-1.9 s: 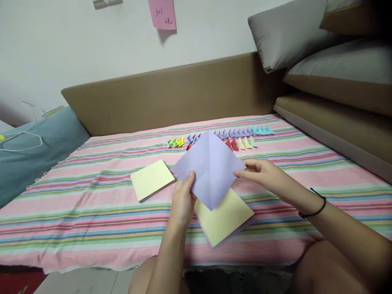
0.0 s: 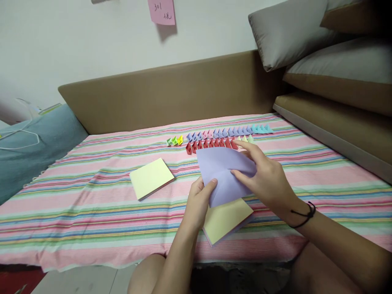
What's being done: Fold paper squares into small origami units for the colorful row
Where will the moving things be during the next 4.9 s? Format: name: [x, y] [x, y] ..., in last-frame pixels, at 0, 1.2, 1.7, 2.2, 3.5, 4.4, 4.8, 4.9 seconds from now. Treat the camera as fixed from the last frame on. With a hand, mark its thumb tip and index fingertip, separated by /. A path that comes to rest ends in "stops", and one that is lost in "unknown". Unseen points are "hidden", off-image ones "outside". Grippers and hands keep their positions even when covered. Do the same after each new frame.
lavender paper square: [225, 173] [230, 168] [225, 175] [223, 178] [213, 174] [216, 178] stops
left hand: [217, 179]/[221, 174] [219, 178]/[210, 173] [211, 176]/[204, 179] [207, 175]/[207, 177] [195, 170]/[198, 170] [201, 172]/[201, 171] stops
right hand: [238, 168]/[233, 142] [233, 166]/[232, 159] [221, 180]/[217, 169] [220, 182]/[216, 170] [221, 174]/[218, 169] [223, 171]/[221, 176] [227, 166]/[225, 170] [228, 164]/[226, 169]

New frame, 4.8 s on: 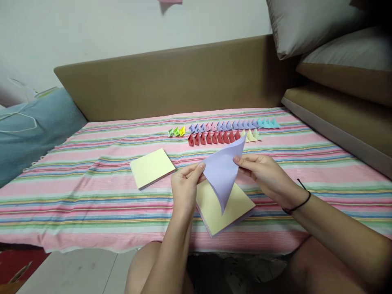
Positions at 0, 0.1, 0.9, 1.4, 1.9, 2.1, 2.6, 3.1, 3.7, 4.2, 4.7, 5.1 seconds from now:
lavender paper square: [223, 170] [222, 170] [225, 173] [226, 174] [225, 171] [220, 166] [218, 165] [215, 164] [206, 161] [198, 155] [198, 158] [209, 159]
left hand: [206, 163]/[205, 163] [206, 164]/[206, 164] [208, 165]/[208, 165] [209, 165]/[209, 165] [207, 164]/[207, 164] [202, 162]/[202, 161] [200, 162]/[200, 161] [197, 160]/[196, 160] [190, 159]/[189, 159] [181, 158]/[180, 158] [178, 159]/[178, 159] [190, 159]/[190, 160]
right hand: [232, 157]/[229, 162] [234, 156]/[231, 161] [244, 145]/[243, 151] [249, 142]/[247, 146] [255, 137]/[249, 138] [231, 159]/[221, 165] [221, 166]/[216, 179] [218, 173]/[214, 187] [210, 183]/[207, 195] [206, 190]/[203, 197] [209, 201]/[209, 209] [222, 163]/[217, 161]

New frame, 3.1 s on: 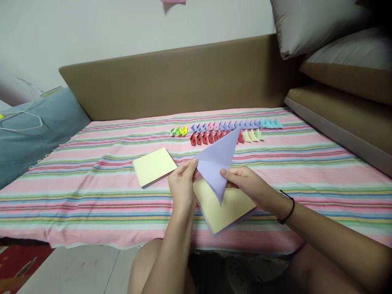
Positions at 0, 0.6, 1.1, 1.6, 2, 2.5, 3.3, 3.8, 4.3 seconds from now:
lavender paper square: [217, 163] [209, 160] [201, 154] [201, 157] [211, 158] [226, 150] [223, 165] stops
left hand: [200, 159]/[198, 159] [193, 158]/[192, 158] [185, 157]/[183, 157] [181, 158]/[181, 158] [193, 158]/[193, 159] [209, 164]/[199, 148] [216, 170]/[226, 167] [199, 164]/[203, 157] [206, 167]/[216, 167]
right hand: [220, 172]/[217, 186] [213, 182]/[209, 194] [208, 189]/[206, 196] [212, 199]/[211, 207] [225, 162]/[220, 160] [244, 152]/[239, 157] [235, 168]/[236, 178] [242, 163]/[243, 171] [241, 162]/[242, 169]

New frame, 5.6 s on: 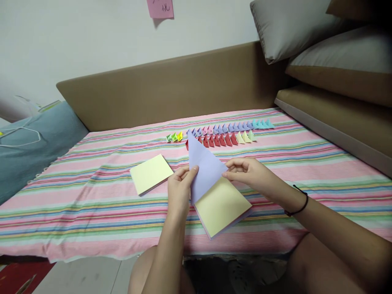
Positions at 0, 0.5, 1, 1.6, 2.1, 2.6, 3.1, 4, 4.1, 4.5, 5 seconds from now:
lavender paper square: [203, 167] [212, 167] [206, 155] [215, 164] [219, 173] [218, 160] [215, 156] [214, 172] [214, 171] [215, 172] [220, 172]
left hand: [199, 166]/[199, 167] [220, 177]/[220, 166] [184, 163]/[188, 162] [213, 170]/[214, 166] [202, 166]/[211, 171] [202, 170]/[189, 148] [190, 166]/[189, 162] [210, 173]/[212, 174] [213, 174]/[215, 174] [206, 172]/[209, 173] [207, 171]/[211, 172]
right hand: [223, 175]/[221, 175] [221, 171]/[230, 176] [231, 163]/[232, 168] [228, 169]/[239, 173] [234, 171]/[226, 153] [237, 160]/[234, 145] [239, 158]/[237, 151] [221, 173]/[217, 174] [221, 173]/[218, 175] [229, 165]/[227, 166] [238, 161]/[232, 151]

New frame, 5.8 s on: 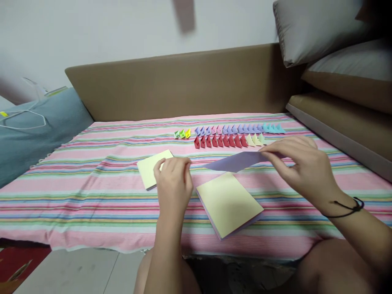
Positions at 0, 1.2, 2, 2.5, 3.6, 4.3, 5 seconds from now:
lavender paper square: [233, 162] [244, 172] [231, 161] [232, 162] [239, 165] [241, 177] [237, 175]
left hand: [188, 166]/[193, 166] [225, 171]/[229, 172] [223, 166]/[224, 170] [217, 159]/[224, 158] [225, 167]/[223, 163] [232, 177]/[231, 168] [227, 173]/[233, 174]
right hand: [265, 154]/[262, 155] [263, 167]/[258, 169] [251, 164]/[243, 153] [243, 179]/[236, 156] [257, 163]/[246, 165] [254, 172]/[246, 169] [273, 159]/[265, 159]

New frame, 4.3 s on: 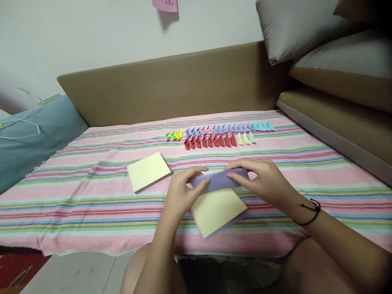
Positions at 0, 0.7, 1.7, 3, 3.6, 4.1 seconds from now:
lavender paper square: [219, 179] [214, 177] [218, 176] [223, 175] [222, 180] [225, 185]
left hand: [210, 180]/[210, 170] [205, 176]/[210, 176] [215, 180]/[215, 168] [212, 178]/[210, 165] [215, 180]/[219, 179] [221, 190]/[221, 183]
right hand: [231, 174]/[224, 171] [246, 161]/[239, 161] [230, 174]/[226, 178] [234, 176]/[225, 169] [231, 173]/[224, 177] [229, 181]/[225, 185]

